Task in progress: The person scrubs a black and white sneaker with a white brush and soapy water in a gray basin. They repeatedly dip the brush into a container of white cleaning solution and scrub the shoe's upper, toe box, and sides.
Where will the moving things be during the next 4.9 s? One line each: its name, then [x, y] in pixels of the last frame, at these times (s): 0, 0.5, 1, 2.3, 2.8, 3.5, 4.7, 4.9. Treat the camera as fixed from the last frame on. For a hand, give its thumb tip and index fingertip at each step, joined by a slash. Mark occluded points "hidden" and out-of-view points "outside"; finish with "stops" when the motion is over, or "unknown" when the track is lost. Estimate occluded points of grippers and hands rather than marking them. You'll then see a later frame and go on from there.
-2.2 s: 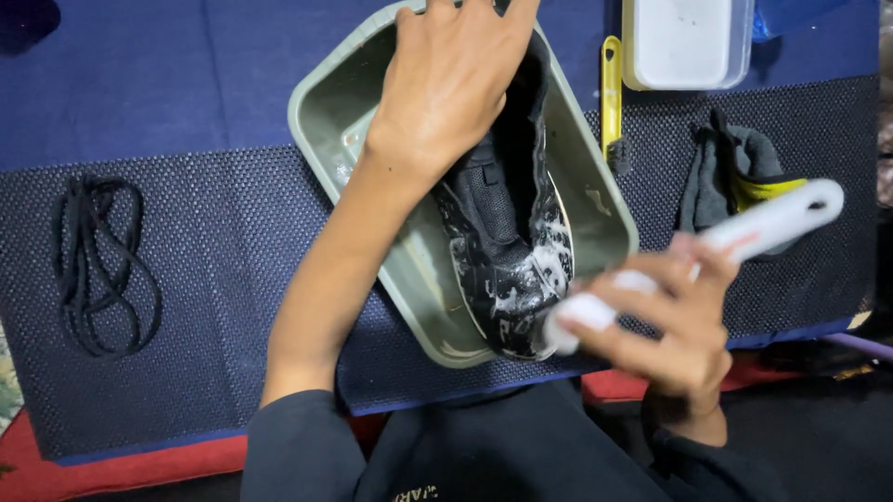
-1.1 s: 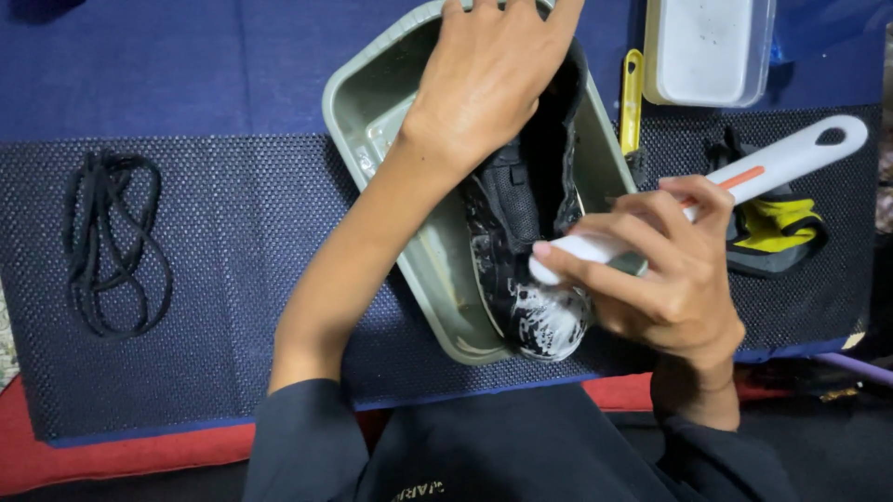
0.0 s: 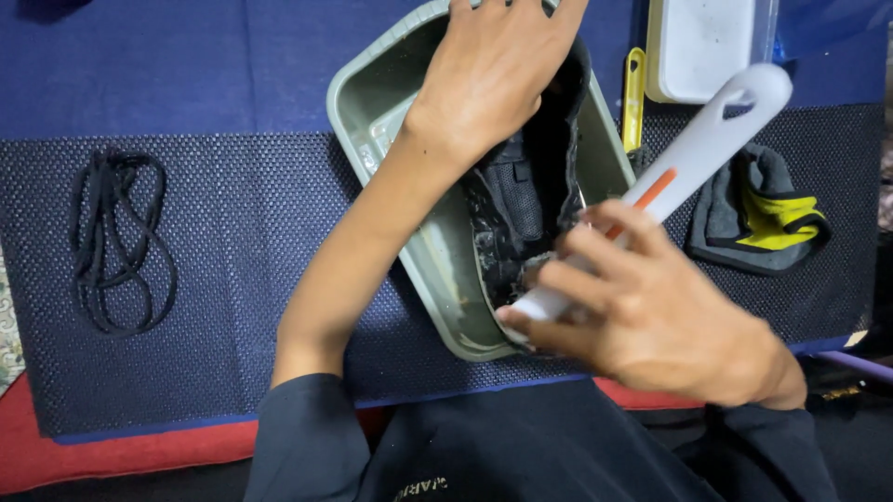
black and white sneaker: [530, 192] [530, 192] [529, 191] [511, 182] stops
white brush with orange stripe: [646, 202] [701, 285] [685, 336] [670, 257] [671, 245] [675, 224] [673, 230] [675, 214]
right hand: [512, 344]/[493, 339] [539, 377]/[524, 375] [578, 375]/[576, 394] [576, 316]/[568, 319] [612, 284]/[595, 286] [606, 260]/[595, 257] [603, 338]/[567, 310] [605, 309]/[574, 282]

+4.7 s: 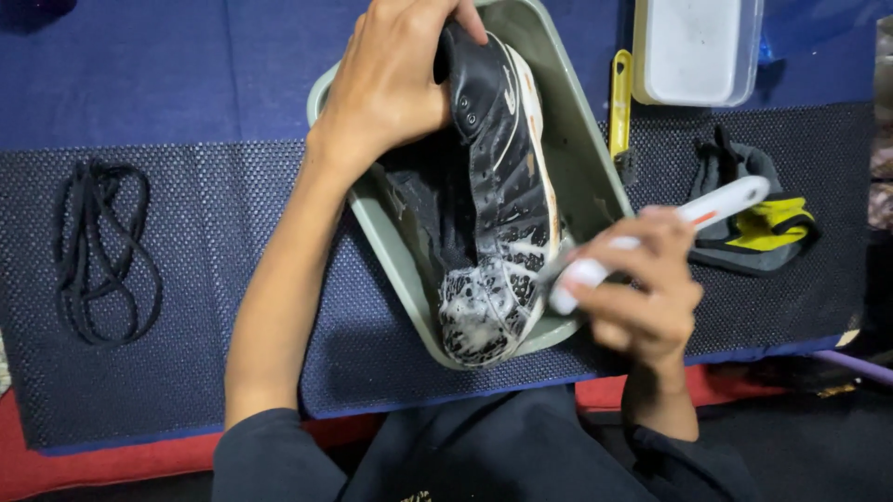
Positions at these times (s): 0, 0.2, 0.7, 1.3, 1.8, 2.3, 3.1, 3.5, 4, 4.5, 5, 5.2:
white brush with orange stripe: [656, 240] [656, 225] [635, 233] [632, 197] [621, 250] [627, 292] [730, 64] [742, 64] [732, 71] [722, 72] stops
left hand: [455, 75]/[473, 35] [460, 74]/[475, 35] [464, 72]/[475, 39] [465, 72]/[475, 39] [464, 74]/[476, 41] [464, 69]/[477, 37] [470, 70]/[473, 38] stops
right hand: [586, 349]/[553, 319] [588, 320]/[559, 292] [543, 285]/[530, 275] [503, 276]/[495, 268] [512, 314]/[520, 298] [537, 338]/[549, 329] [716, 73]/[729, 34] [737, 66]/[730, 57] [715, 79]/[722, 68] [704, 70]/[707, 68] [711, 72]/[719, 70] [708, 68]/[717, 64]

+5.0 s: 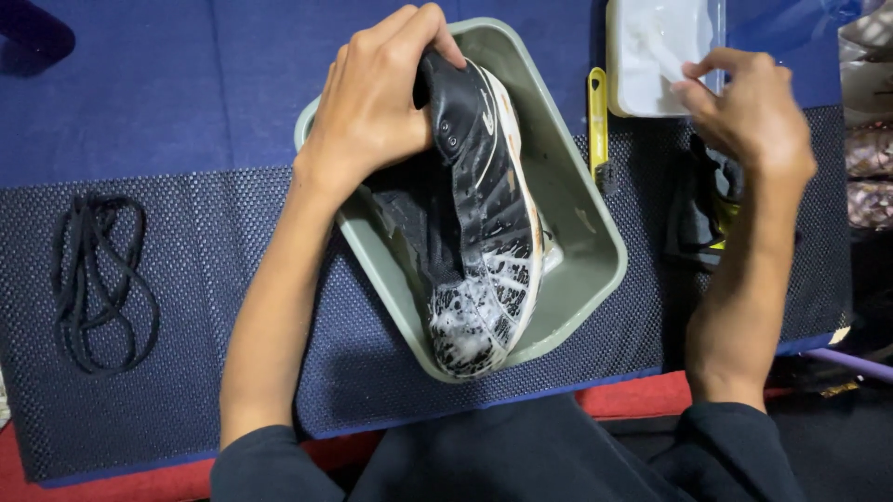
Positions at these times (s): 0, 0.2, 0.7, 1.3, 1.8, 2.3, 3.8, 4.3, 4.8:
black and white sneaker: [476, 212] [477, 212] [475, 211] [476, 213] [477, 212] [469, 214] [458, 209] stops
white brush with orange stripe: [694, 84] [689, 80] [687, 74] [721, 44] [729, 63] hidden hidden hidden [776, 141]
left hand: [451, 95]/[450, 66] [451, 93]/[450, 67] [450, 92]/[450, 64] [451, 94]/[449, 68] [452, 94]/[450, 67] [442, 97]/[446, 65] [437, 94]/[445, 62] [433, 92]/[445, 63] [416, 90]/[446, 58]
right hand: [678, 84]/[687, 82] [676, 80]/[684, 76] [664, 81]/[679, 73] [722, 62]/[728, 22] [733, 62]/[741, 41] [848, 27]/outside [857, 124]/[833, 128] [844, 136]/[818, 137] [834, 129]/[825, 104]

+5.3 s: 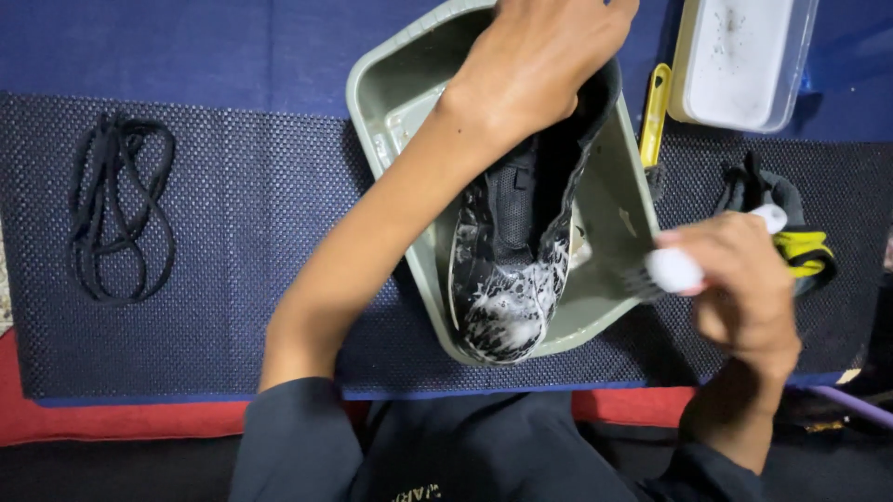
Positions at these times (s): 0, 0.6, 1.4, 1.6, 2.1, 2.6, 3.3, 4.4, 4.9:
black and white sneaker: [527, 202] [528, 198] [518, 200] [526, 180] [518, 186] [515, 190] [518, 190] [528, 192] [559, 181]
white brush with orange stripe: [712, 251] [623, 295] [634, 222] [606, 238] [621, 227] [626, 242] [644, 251] [639, 335] [693, 359]
left hand: [548, 49]/[616, 11] [593, 31]/[610, 59] [591, 89]/[652, 5] [514, 168]/outside [577, 131]/[552, 59] [586, 121]/[539, 58] [584, 115]/[537, 55] [582, 83]/[531, 39] [558, 34]/[505, 20]
right hand: [696, 264]/[680, 235] [572, 316]/[541, 320] [538, 288]/[493, 284] [513, 293]/[475, 287] [528, 289]/[486, 282] [520, 316]/[495, 300] [538, 315]/[514, 302] [572, 349]/[551, 370] [631, 387]/[615, 392]

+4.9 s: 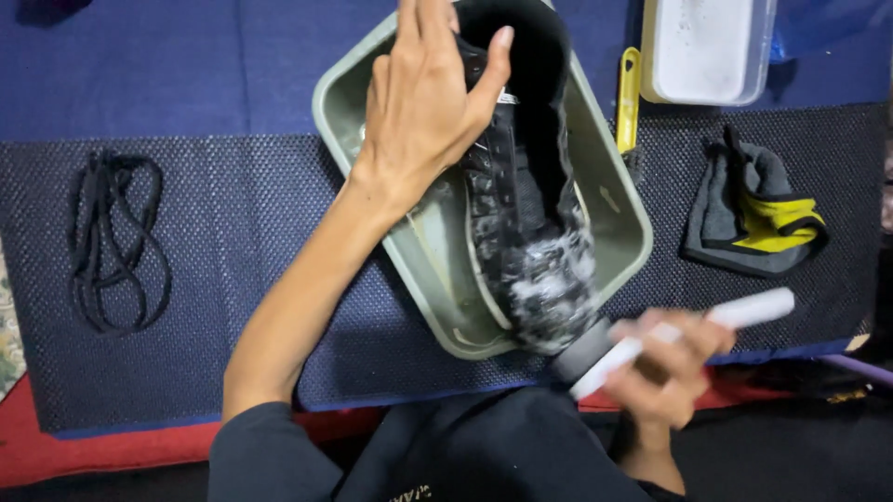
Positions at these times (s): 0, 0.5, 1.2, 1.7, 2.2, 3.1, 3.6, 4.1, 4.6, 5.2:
black and white sneaker: [523, 174] [567, 154] [575, 150] [575, 151] [565, 160] [529, 187] [513, 176] [510, 181] stops
white brush with orange stripe: [677, 337] [774, 329] [762, 338] [778, 322] [722, 289] [679, 284] [664, 278] [657, 265] [651, 274] [672, 216]
left hand: [507, 31]/[456, 23] [516, 46]/[451, 35] [528, 52]/[457, 50] [528, 63]/[465, 48] [493, 98]/[452, 73] [573, 79]/[494, 112] [487, 72]/[468, 82] [462, 79]/[461, 94] [467, 81]/[468, 113] [473, 86]/[477, 108]
right hand: [618, 371]/[604, 377] [671, 338]/[653, 339] [615, 346]/[619, 335] [636, 334]/[655, 331] [648, 377]/[649, 335] [613, 344]/[603, 342] [589, 351]/[583, 356] [559, 342]/[572, 318] [568, 331]/[547, 356] [590, 287]/[574, 294]

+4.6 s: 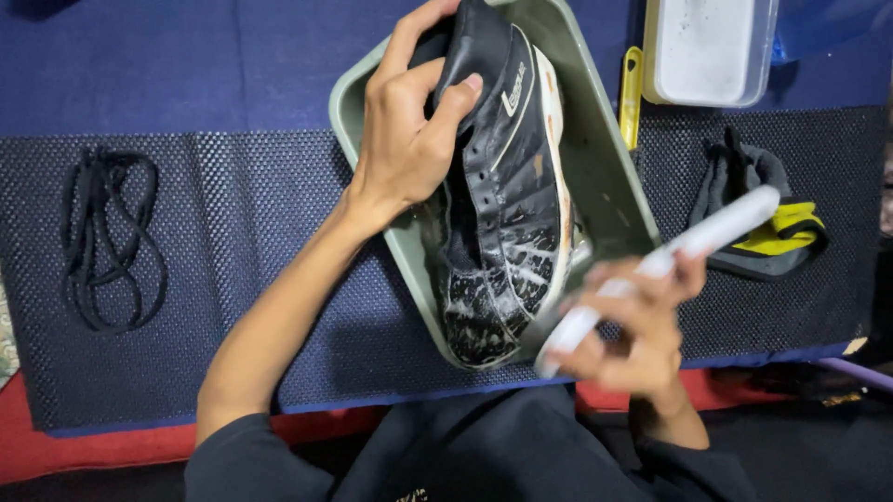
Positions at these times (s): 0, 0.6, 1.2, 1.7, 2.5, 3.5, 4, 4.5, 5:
white brush with orange stripe: [653, 276] [675, 219] [673, 232] [660, 219] [662, 213] [639, 229] [638, 296] [633, 323] [653, 282]
left hand: [470, 80]/[470, 112] [476, 84]/[480, 107] [483, 87]/[488, 100] [485, 90]/[490, 97] [488, 89]/[496, 90] [489, 89]/[494, 96] [493, 90]/[494, 100] [486, 89]/[494, 94] [481, 89]/[489, 104]
right hand: [568, 333]/[547, 357] [590, 289]/[575, 296] [600, 272]/[562, 282] [560, 288]/[542, 283] [556, 254]/[521, 240] [500, 292]/[464, 292] [573, 356]/[521, 347] [526, 378]/[545, 347] [589, 354]/[553, 333]

